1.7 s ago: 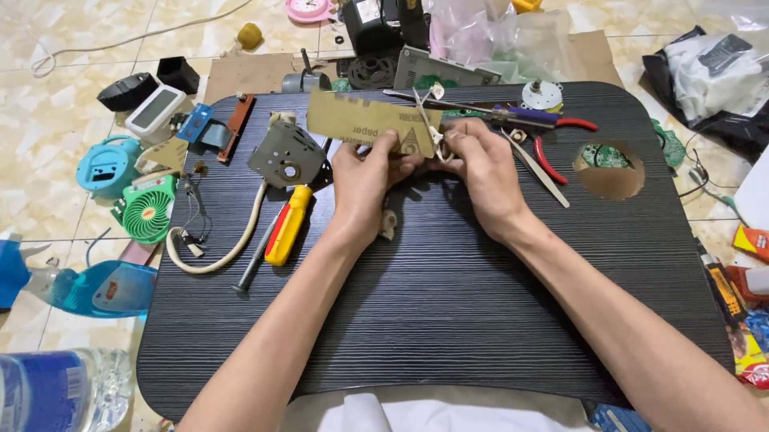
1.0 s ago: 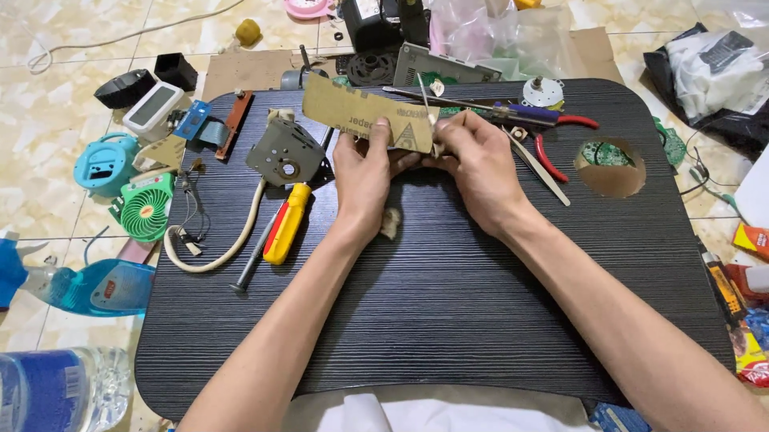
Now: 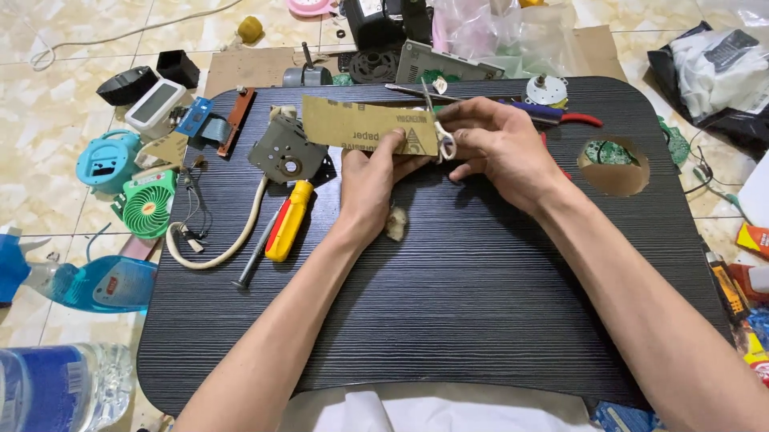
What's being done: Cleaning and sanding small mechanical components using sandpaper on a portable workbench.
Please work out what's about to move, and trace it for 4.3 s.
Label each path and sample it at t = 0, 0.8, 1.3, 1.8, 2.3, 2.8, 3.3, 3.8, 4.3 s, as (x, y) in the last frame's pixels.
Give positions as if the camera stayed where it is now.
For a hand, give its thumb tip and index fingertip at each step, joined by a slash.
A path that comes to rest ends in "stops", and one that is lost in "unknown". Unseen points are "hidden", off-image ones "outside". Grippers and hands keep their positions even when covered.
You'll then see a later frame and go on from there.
tan sandpaper sheet: (367, 126) (355, 122) (351, 114) (352, 117) (357, 117) (359, 120) (361, 119) stops
small white-handled scissors: (437, 124) (456, 137) (428, 171) (422, 171) (421, 168) (418, 169) (417, 163) stops
left hand: (400, 128)/(405, 144) (398, 128)/(400, 133) (391, 117)/(382, 131) (392, 115)/(387, 130) (394, 117)/(387, 130) (395, 124)/(388, 138) (400, 124)/(393, 142) (406, 124)/(399, 141) (405, 124)/(400, 141)
right hand: (455, 135)/(443, 111) (466, 150)/(467, 111) (441, 185)/(423, 145) (434, 189)/(418, 148) (430, 191)/(418, 141) (426, 190)/(417, 136) stops

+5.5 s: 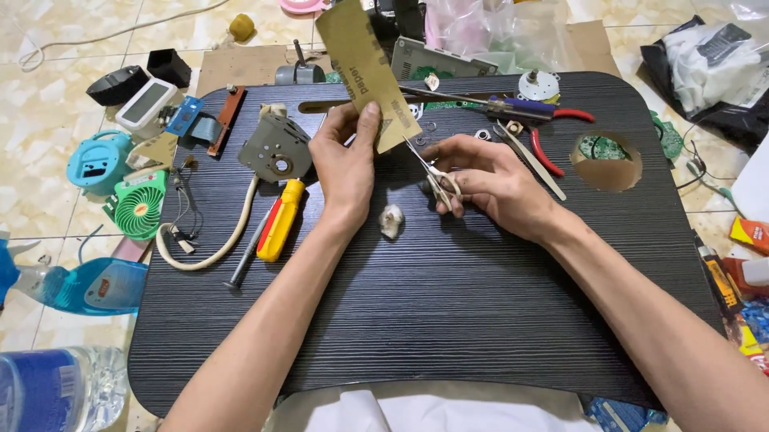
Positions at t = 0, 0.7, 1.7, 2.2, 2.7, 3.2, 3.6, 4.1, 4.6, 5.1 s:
tan sandpaper sheet: (365, 72) (368, 74) (372, 76) (372, 76) (356, 80) (343, 98) (320, 127) (300, 131) (308, 135) (308, 135)
small white-handled scissors: (431, 174) (431, 171) (427, 170) (427, 171) (436, 145) (395, 114) hidden hidden hidden hidden
small cut piece of sandpaper: hidden hidden hidden hidden hidden (376, 171) (366, 187) (360, 191) (386, 163) (443, 139)
left hand: (373, 105)/(372, 105) (380, 106)/(375, 109) (389, 106)/(382, 109) (386, 108)/(380, 114) (367, 111)/(365, 118) (367, 144)/(341, 129) (352, 159)/(333, 142) (340, 163)/(332, 156) (373, 137)/(358, 127) (434, 144)/(432, 135)
right hand: (455, 176)/(430, 154) (451, 173)/(426, 151) (437, 180)/(422, 148) (437, 181)/(421, 147) (453, 143)/(433, 118) (370, 118)/(370, 92) (350, 126)/(341, 119) (338, 126)/(342, 138) (387, 177)/(383, 140) (453, 139)/(453, 121)

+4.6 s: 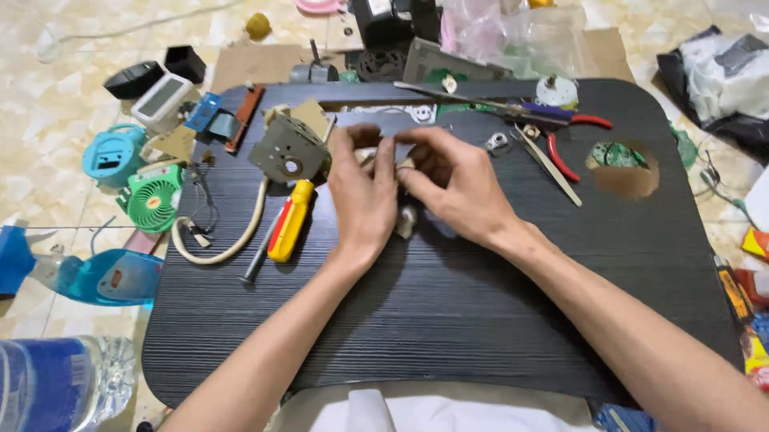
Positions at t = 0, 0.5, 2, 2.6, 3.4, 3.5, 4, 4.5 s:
tan sandpaper sheet: (312, 120) (312, 120) (312, 120) (312, 120) (312, 120) (312, 120) (337, 120) (340, 120)
small white-handled scissors: hidden hidden hidden hidden hidden (381, 165) (381, 161) (412, 148)
small cut piece of sandpaper: (401, 163) (458, 141) (454, 147) (437, 152) (384, 165) hidden hidden hidden
left hand: (389, 138)/(374, 127) (450, 146)/(448, 136) (446, 152)/(446, 140) (430, 140)/(426, 128) (373, 150)/(374, 137) (358, 156)/(361, 142) (357, 160)/(355, 141) (356, 155)/(353, 143)
right hand: (402, 177)/(398, 141) (469, 141)/(470, 123) (462, 156)/(462, 139) (450, 157)/(442, 145) (394, 190)/(396, 173) (393, 172)/(390, 154) (383, 178)/(387, 151) (427, 167)/(422, 144)

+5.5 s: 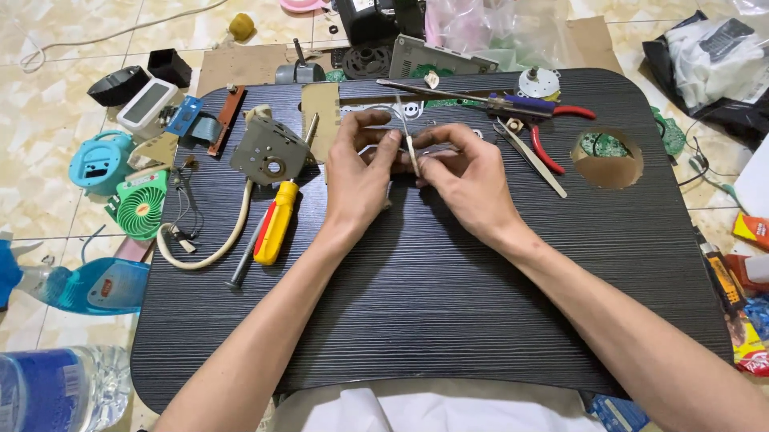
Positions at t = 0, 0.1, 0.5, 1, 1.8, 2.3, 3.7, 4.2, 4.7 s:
small white-handled scissors: (410, 144) (413, 142) (414, 171) (419, 178) (415, 174) (415, 173) (413, 169) stops
left hand: (390, 135)/(383, 115) (393, 131)/(381, 118) (387, 120)/(386, 112) (380, 117)/(372, 112) (383, 124)/(376, 111) (386, 122)/(376, 113) (392, 123)/(380, 112) (394, 127)/(383, 116) (397, 127)/(386, 116)
right hand: (418, 163)/(413, 144) (415, 168)/(417, 135) (420, 194)/(409, 142) (430, 193)/(414, 148) (426, 193)/(412, 147) stops

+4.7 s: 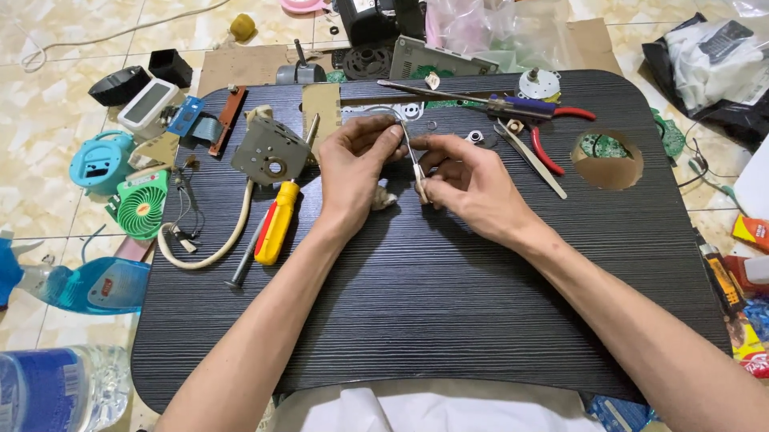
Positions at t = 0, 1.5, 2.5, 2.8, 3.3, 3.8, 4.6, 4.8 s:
small white-handled scissors: (416, 167) hidden (513, 148) stops
small cut piece of sandpaper: (400, 125) (459, 143) (431, 161) (434, 162) (438, 158) (430, 166) (437, 158) (437, 158)
small metal link arm with ring ends: (473, 137) hidden (433, 158) stops
left hand: (399, 128)/(389, 117) (453, 145)/(451, 133) (428, 174)/(420, 167) stops
right hand: (424, 189)/(414, 143) (453, 165)/(459, 137) (443, 169)/(436, 162) (445, 168)/(442, 160) (453, 160)/(450, 153) (440, 178)/(434, 168) (451, 161)/(447, 152) (451, 158)/(450, 152)

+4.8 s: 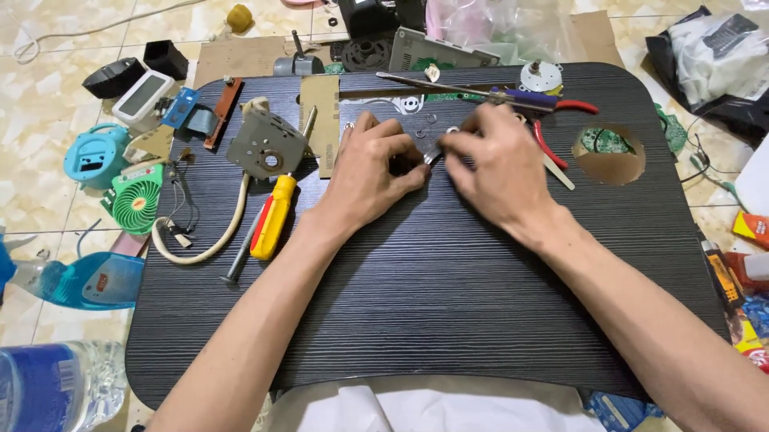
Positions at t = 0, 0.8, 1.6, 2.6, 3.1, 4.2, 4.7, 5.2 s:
right hand: (451, 151)/(449, 145) (455, 150)/(450, 145) (456, 155)/(451, 151) (441, 168)/(434, 162) (456, 155)/(450, 147) (443, 165)/(431, 152) (456, 148)/(449, 141) (447, 160)/(438, 156)

